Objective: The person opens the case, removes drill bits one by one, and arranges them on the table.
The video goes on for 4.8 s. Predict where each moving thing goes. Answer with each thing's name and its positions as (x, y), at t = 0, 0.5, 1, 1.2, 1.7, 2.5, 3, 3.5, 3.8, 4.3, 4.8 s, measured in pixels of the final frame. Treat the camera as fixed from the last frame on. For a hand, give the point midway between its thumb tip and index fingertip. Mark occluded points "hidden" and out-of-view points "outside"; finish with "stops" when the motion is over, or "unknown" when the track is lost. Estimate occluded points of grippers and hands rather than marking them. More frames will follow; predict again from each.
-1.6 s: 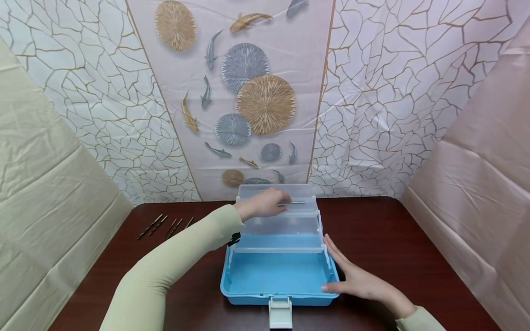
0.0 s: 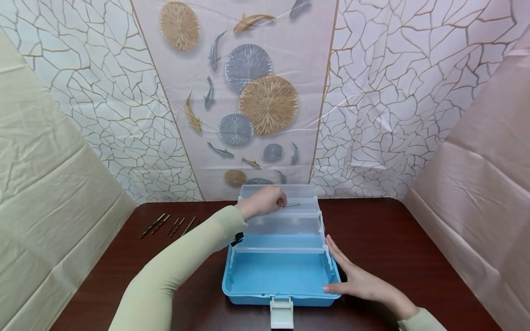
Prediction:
silver drill bit: (292, 205) (295, 206) (285, 197) (274, 185) (240, 176) (196, 161) (160, 172) (147, 199) (143, 209) (143, 223) (141, 227)
left hand: (289, 203) (292, 202) (284, 195) (270, 186) (237, 177) (192, 166) (160, 176) (145, 201) (140, 214) (140, 228) (139, 232)

